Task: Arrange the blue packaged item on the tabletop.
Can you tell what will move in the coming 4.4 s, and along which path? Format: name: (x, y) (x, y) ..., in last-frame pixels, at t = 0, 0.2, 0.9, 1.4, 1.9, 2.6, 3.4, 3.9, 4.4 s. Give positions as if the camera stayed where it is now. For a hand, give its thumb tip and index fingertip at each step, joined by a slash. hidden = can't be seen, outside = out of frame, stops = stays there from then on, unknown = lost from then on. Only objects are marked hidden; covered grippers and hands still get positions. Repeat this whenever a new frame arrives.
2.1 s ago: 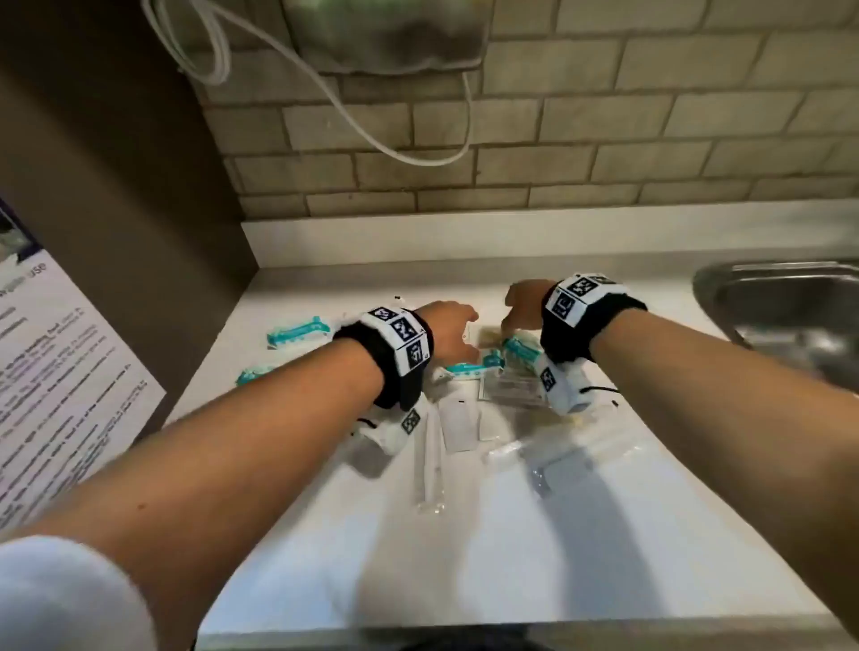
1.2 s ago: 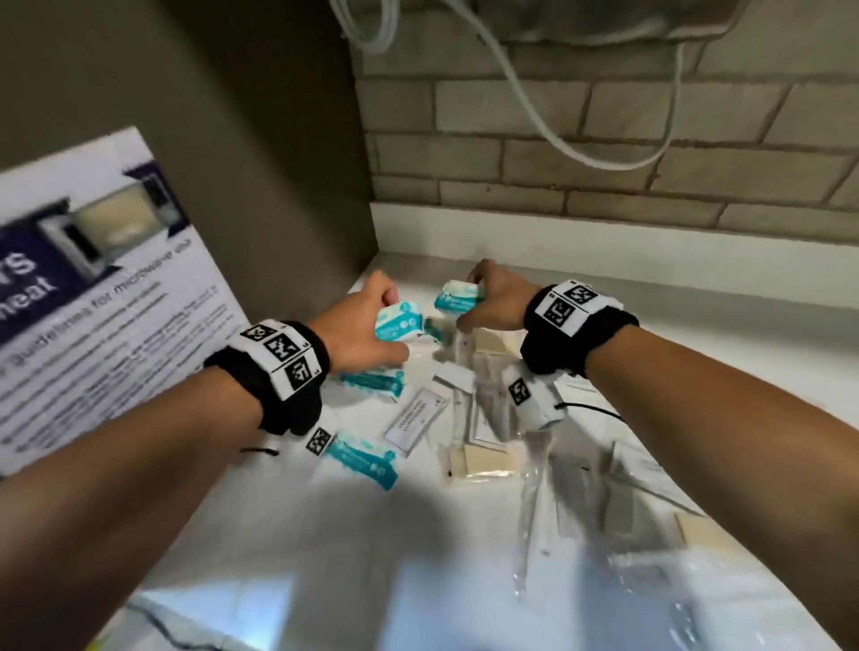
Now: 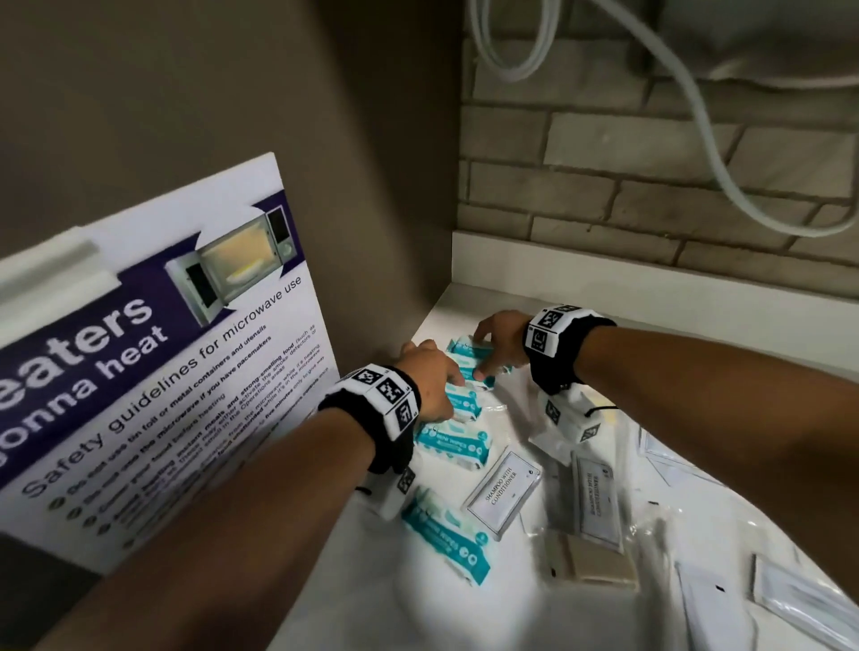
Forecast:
teal and white packet: (468, 350) (460, 350) (441, 362) (429, 360) (453, 345) stops
teal and white packet: (475, 375) (475, 375) (456, 375) (453, 368) (450, 360) (444, 361) (427, 358) stops
teal and white packet: (460, 400) (464, 401) (441, 403) (437, 395) (462, 378) (457, 377) (418, 388) (412, 385) (412, 383)
teal and white packet: (454, 443) (454, 443) (454, 443) (454, 443) (463, 426) (459, 421) (431, 419) (423, 416) (422, 417)
teal and white packet: (447, 537) (447, 537) (436, 501) (431, 457) stops
left hand: (446, 407)/(466, 377) (447, 412)/(471, 372) (435, 496)/(420, 461) (418, 448)/(420, 418) (472, 401)/(453, 364) (461, 407)/(448, 365) (404, 434)/(401, 421) (443, 453)/(421, 405) (438, 449)/(417, 404)
right hand: (473, 379)/(476, 340) (464, 377)/(469, 343) (458, 422)/(440, 380) (455, 404)/(445, 387) (468, 352)/(467, 335) (458, 359)/(447, 331) (432, 396)/(430, 396) (434, 396)/(430, 391) (431, 399)/(426, 388)

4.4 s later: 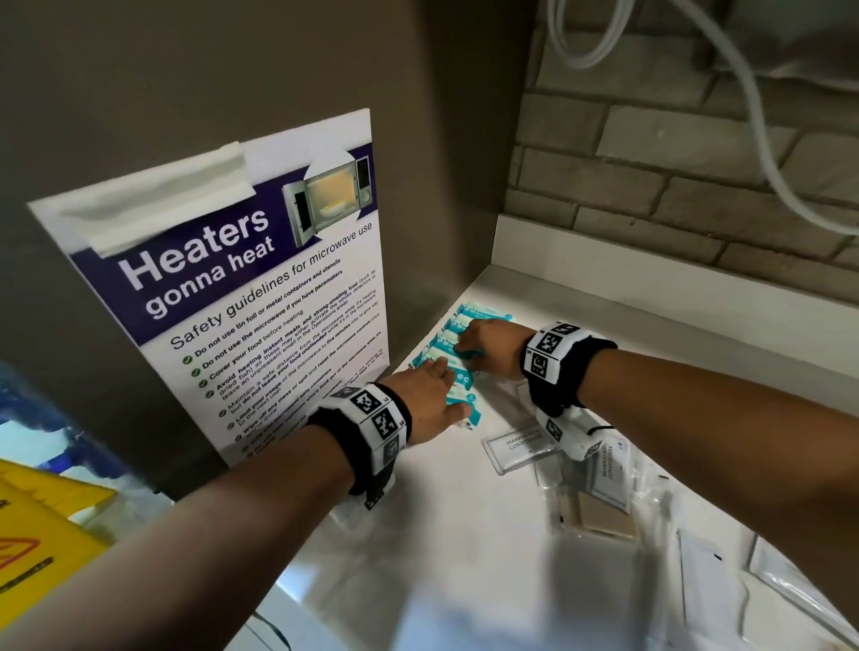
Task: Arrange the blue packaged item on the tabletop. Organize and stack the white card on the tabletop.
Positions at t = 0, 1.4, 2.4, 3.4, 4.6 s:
teal and white packet: (454, 376) (435, 365) (443, 367) stops
teal and white packet: (462, 409) (440, 396) (413, 383) stops
white printed cards: (519, 448) (519, 448) (540, 434) (817, 428) (755, 438)
left hand: (467, 401)/(451, 363) (445, 404)/(444, 384) (544, 470)/(515, 429) (838, 443)/(817, 430) (768, 451)/(763, 427)
right hand: (463, 362)/(459, 354) (460, 374)/(442, 368) (623, 488)/(584, 470) (826, 626)/(843, 587) outside

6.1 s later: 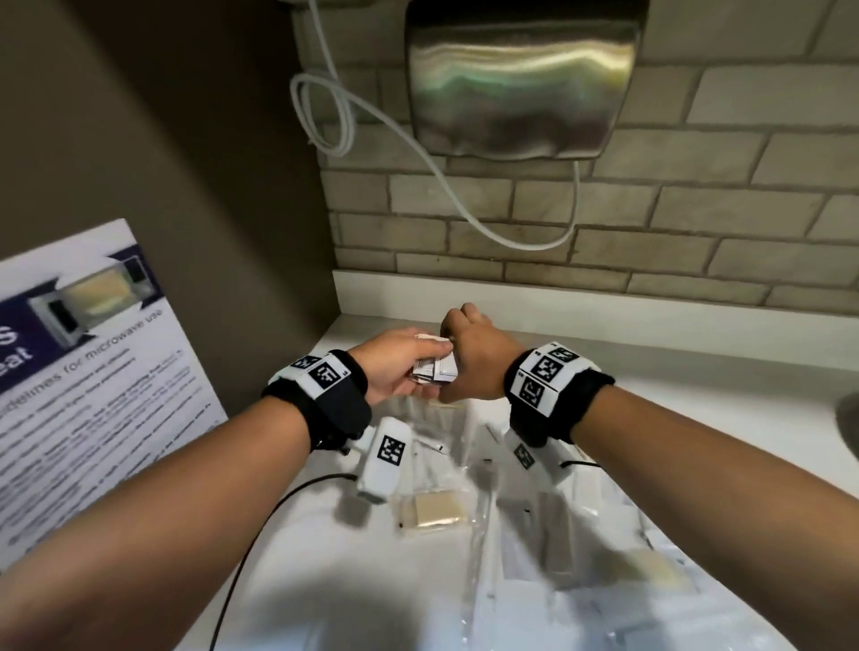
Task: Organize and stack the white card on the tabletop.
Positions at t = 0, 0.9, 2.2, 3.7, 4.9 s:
white printed cards: (436, 365) (385, 353) (410, 423) (412, 422) (419, 378)
left hand: (455, 343)/(457, 349) (366, 342)/(371, 332) (397, 413)/(406, 401) (395, 419)/(399, 408) (410, 364)/(396, 353)
right hand: (434, 401)/(445, 340) (380, 442)/(390, 395) (427, 435)/(435, 414) (425, 428)/(428, 415) (426, 377)/(445, 370)

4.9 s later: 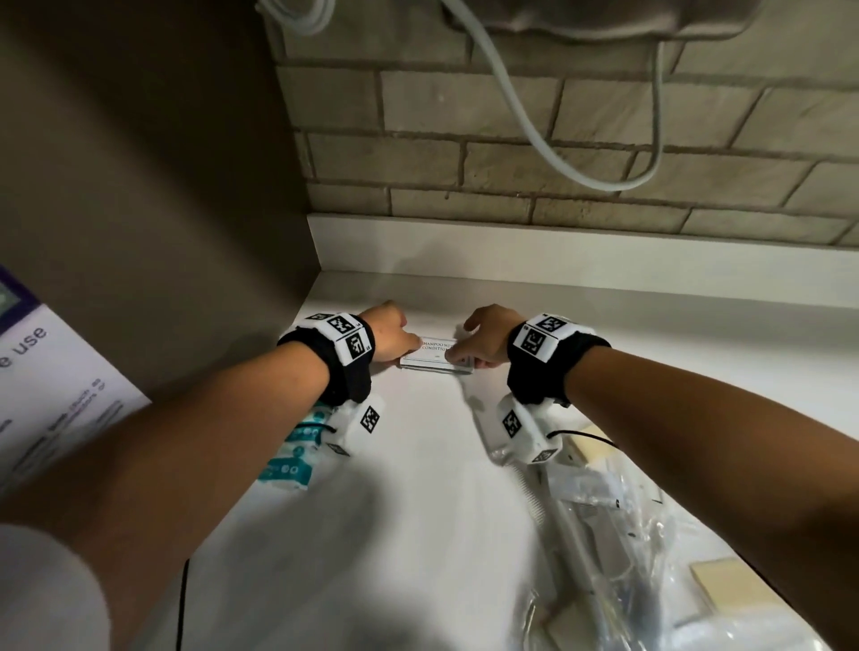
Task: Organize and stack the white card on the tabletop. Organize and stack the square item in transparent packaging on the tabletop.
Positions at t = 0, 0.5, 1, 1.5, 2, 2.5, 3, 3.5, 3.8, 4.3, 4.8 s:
beige squares in clear wrappers: (562, 629) (562, 629) (557, 637) (549, 636) outside (649, 482) (705, 428) (672, 443) (667, 443) (708, 415) (525, 400)
left hand: (421, 338)/(400, 322) (568, 463)/(531, 439) outside/(571, 608) outside/(570, 624) outside/(531, 618) (666, 494)/(658, 473) (720, 438)/(711, 409) (678, 446)/(683, 392) (688, 452)/(675, 408) (706, 403)/(703, 372) (523, 386)/(559, 380)
right hand: (447, 357)/(465, 341) (581, 424)/(561, 386) (597, 464)/(581, 419) (616, 463)/(654, 448) (611, 523)/(649, 525) (768, 589)/(797, 596) (798, 646)/(745, 576) (844, 538)/(850, 497) (811, 511)/(802, 467) (779, 496)/(787, 443) (539, 443)/(555, 353)

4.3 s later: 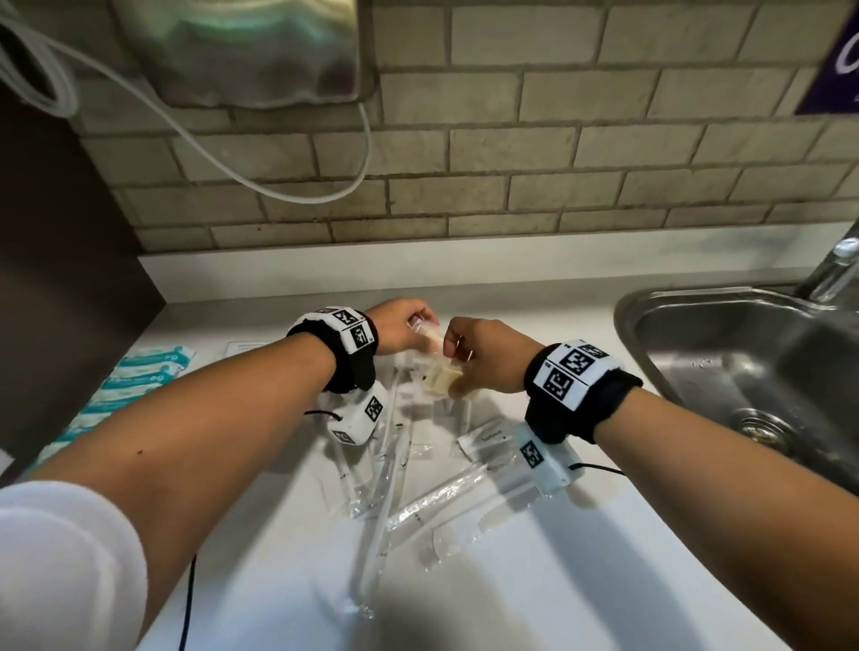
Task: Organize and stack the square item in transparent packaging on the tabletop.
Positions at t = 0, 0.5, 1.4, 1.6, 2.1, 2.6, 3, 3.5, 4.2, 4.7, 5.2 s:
beige squares in clear wrappers: (432, 356) (255, 367) (183, 463) (180, 466) (178, 461) (173, 458) (179, 410) (189, 393) (189, 390) hidden hidden
small white sachets: hidden hidden (363, 391) (363, 391) (363, 391) hidden hidden hidden hidden hidden (413, 378)
left hand: (431, 348)/(434, 327) (260, 346)/(289, 339) (190, 494)/(205, 444) (194, 476)/(212, 442) (196, 474)/(205, 445) (194, 461)/(200, 436) (198, 411)/(197, 386) (216, 394)/(202, 385) (216, 386)/(202, 370) (345, 362)/(348, 344) (413, 388)/(420, 350)
right hand: (450, 394)/(450, 356) (273, 386)/(290, 321) (222, 482)/(234, 440) (223, 472)/(233, 451) (218, 471)/(229, 442) (217, 459)/(236, 426) (230, 420)/(240, 397) (240, 397)/(244, 391) (233, 392)/(251, 390) (418, 376)/(423, 363) (443, 418)/(443, 377)

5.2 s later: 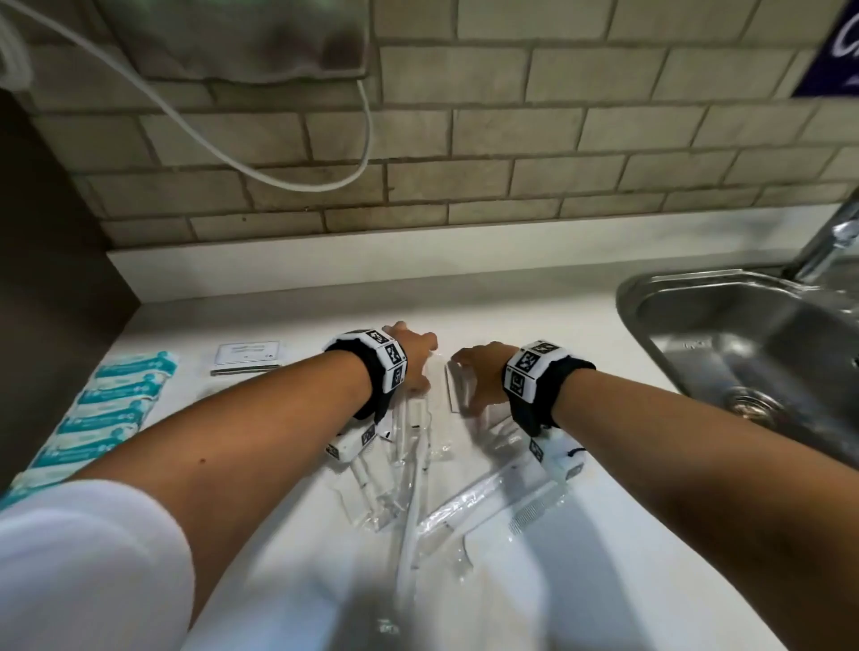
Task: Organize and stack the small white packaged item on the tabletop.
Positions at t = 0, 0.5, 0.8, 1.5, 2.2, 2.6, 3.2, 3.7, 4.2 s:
small white sachets: (427, 376) (443, 340) (433, 351) (471, 377) (425, 343) (322, 330) (301, 361) (312, 367) (341, 390)
left hand: (427, 387)/(429, 345) (433, 352)/(442, 330) (449, 319)/(431, 301) (475, 376)/(479, 346) (413, 355)/(415, 340) (317, 337)/(322, 323) (311, 362)/(301, 342) (328, 369)/(327, 347) (336, 384)/(349, 369)
right hand: (461, 416)/(456, 372) (465, 400)/(457, 356) (446, 359)/(442, 343) (478, 393)/(495, 364) (493, 404)/(495, 396) (365, 410)/(370, 386) (389, 396)/(404, 388) (383, 387)/(390, 376) (355, 388)/(363, 380)

